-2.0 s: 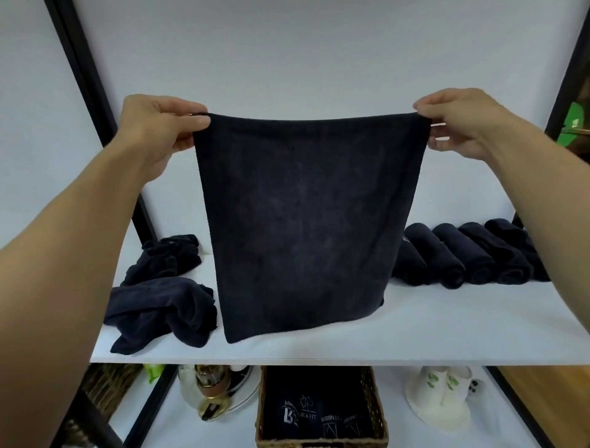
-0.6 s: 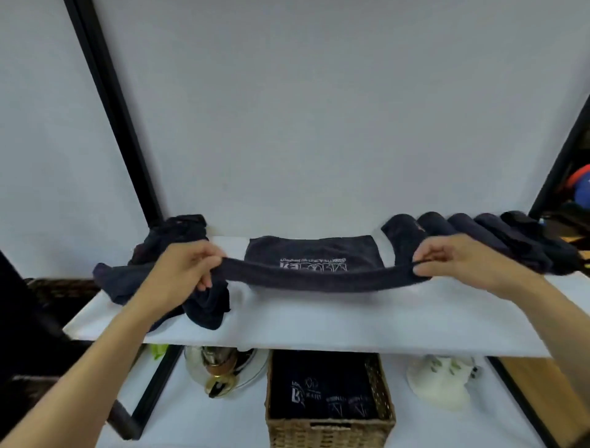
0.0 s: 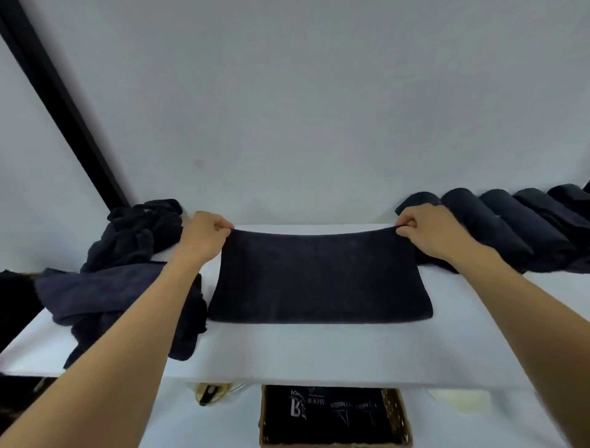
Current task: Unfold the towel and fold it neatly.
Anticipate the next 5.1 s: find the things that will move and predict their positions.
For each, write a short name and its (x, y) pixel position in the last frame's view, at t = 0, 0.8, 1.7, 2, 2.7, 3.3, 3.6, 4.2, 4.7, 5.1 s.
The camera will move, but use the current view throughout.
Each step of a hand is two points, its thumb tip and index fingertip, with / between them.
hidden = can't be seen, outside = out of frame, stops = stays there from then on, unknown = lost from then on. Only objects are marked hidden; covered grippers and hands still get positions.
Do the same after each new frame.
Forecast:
dark navy towel: (319, 277) (316, 262) (311, 327) (308, 334) (323, 318) (326, 304) (324, 293) (333, 274) (330, 253) (325, 232)
left hand: (223, 228)/(232, 227) (281, 299)/(271, 260) (293, 375)/(309, 356) (288, 342)/(305, 336) (286, 370)/(278, 338) (287, 311)/(283, 307) (281, 305)/(284, 296) (289, 270)/(284, 274) (288, 266)/(290, 264) (297, 239)/(292, 239)
right hand: (399, 227)/(396, 228) (344, 240)/(351, 234) (363, 341)/(387, 309) (347, 369)/(345, 347) (367, 361)/(364, 340) (363, 326)/(361, 310) (363, 311)/(360, 304) (354, 303)/(355, 280) (350, 262)/(345, 256) (341, 246)/(336, 244)

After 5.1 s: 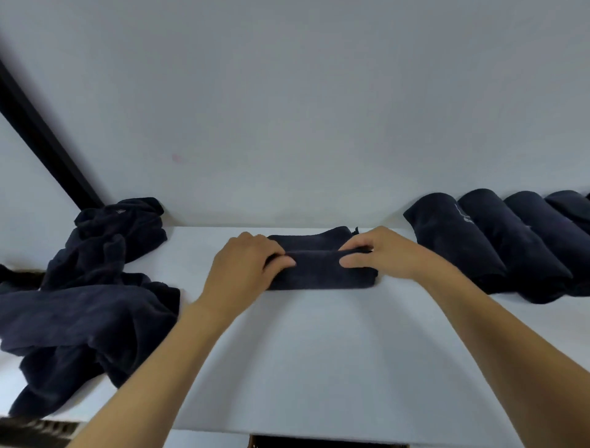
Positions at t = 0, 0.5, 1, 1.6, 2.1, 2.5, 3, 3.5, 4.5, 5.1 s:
dark navy towel: (318, 263) (302, 250) (295, 234) (393, 242) (402, 237) (404, 246) stops
dark navy towel: (83, 333) (83, 333) (83, 333) (83, 333) (83, 333) (83, 333) (65, 331) (59, 282) (186, 234) (230, 212)
left hand: (288, 254)/(283, 253) (290, 239)/(282, 247) (293, 230)/(288, 230) (388, 236)/(382, 215) (401, 244)/(395, 238) (246, 283)/(242, 280) (121, 346)/(121, 339) outside outside (101, 133)/(107, 137)
right hand: (340, 261)/(335, 259) (321, 254)/(320, 235) (303, 245)/(303, 219) (396, 229)/(413, 222) (418, 222)/(418, 216) (257, 273)/(247, 266) (142, 344)/(134, 329) outside (206, 49)/(193, 47) outside

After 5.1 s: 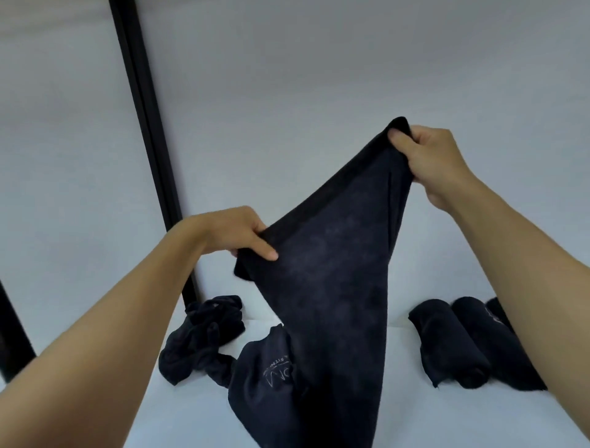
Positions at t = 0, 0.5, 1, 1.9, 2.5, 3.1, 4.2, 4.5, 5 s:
dark navy towel: (327, 300) (306, 237) (314, 146) (316, 401) (321, 379) (311, 377) (323, 400) (324, 404) (327, 425)
left hand: (273, 257)/(272, 259) (217, 114)/(227, 104) outside (251, 336)/(248, 346) (264, 319)/(252, 315) (238, 421)/(225, 404) outside outside outside
right hand: (389, 129)/(387, 150) (421, 88)/(417, 83) outside (389, 329)/(395, 338) (376, 328)/(385, 317) (399, 406)/(407, 379) outside outside/(447, 434) outside

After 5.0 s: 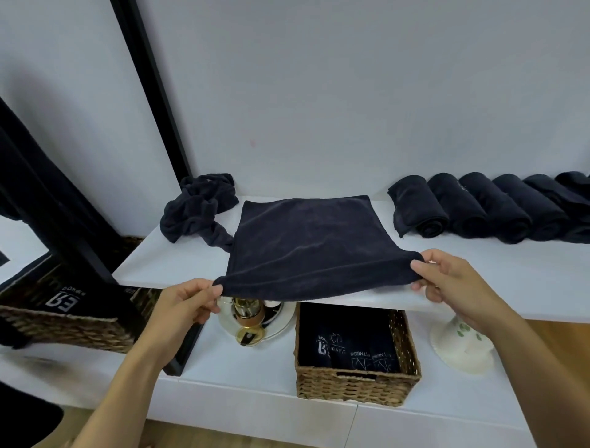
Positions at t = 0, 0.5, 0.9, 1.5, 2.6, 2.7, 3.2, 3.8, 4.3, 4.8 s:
dark navy towel: (312, 249) (318, 154) (322, 121) (323, 116) (322, 240) (322, 248) (319, 242) (319, 242) (327, 235) (324, 252)
left hand: (222, 289)/(219, 303) (206, 47)/(203, 39) (212, 13)/(203, 17) (229, 42)/(224, 25) (221, 249)/(225, 247) (224, 242)/(225, 240) (253, 207)/(256, 205) (293, 227)/(287, 211) (244, 214)/(254, 213) (311, 335)/(313, 286)
right hand: (413, 263)/(414, 273) (427, 23)/(426, 8) outside (429, 25)/(427, 17) (429, 249)/(426, 249) (423, 235)/(420, 237) (385, 207)/(385, 209) (341, 216)/(346, 208) (361, 226)/(367, 215) (356, 273)/(374, 253)

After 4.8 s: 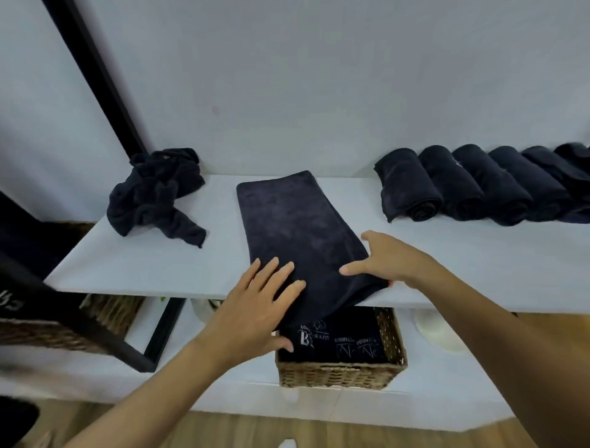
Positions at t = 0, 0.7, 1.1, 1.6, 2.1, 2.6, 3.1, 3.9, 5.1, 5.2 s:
dark navy towel: (302, 245) (292, 255) (285, 246) (282, 239) (283, 236) (284, 223) (284, 216) (281, 198) (281, 173) (294, 176)
left hand: (289, 341)/(291, 285) (256, 282)/(264, 280) (260, 264)/(253, 266) (257, 266)/(259, 259) (261, 245)/(255, 245) (255, 228)/(260, 228) (268, 232)/(261, 218) (270, 200)/(264, 195) (266, 173)/(262, 159) (274, 163)/(262, 154)
right hand: (339, 269)/(360, 243) (335, 278)/(323, 262) (331, 299)/(327, 277) (323, 259)/(318, 256) (317, 266)/(318, 244) (314, 230)/(315, 225) (309, 232)/(305, 219) (298, 204)/(294, 200) (278, 186)/(281, 167) (283, 183)/(293, 169)

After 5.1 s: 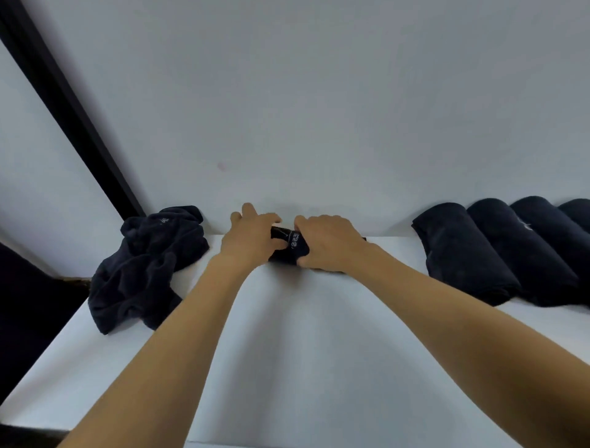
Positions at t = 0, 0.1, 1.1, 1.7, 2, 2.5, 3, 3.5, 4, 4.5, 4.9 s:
dark navy towel: (304, 248) (322, 255) (416, 273) (417, 265) stops
dark navy towel: (146, 267) (146, 267) (146, 267) (143, 264) (142, 249) (203, 196) (241, 145) (253, 79) outside outside (284, 67)
left hand: (283, 239)/(278, 220) (294, 231)/(279, 218) (386, 266)/(388, 254) (157, 339)/(166, 328) (112, 296)/(132, 282) outside outside outside unknown
right hand: (299, 256)/(302, 231) (305, 254)/(316, 233) (407, 226)/(406, 221) (172, 344)/(161, 328) (124, 302)/(136, 299) outside outside outside unknown

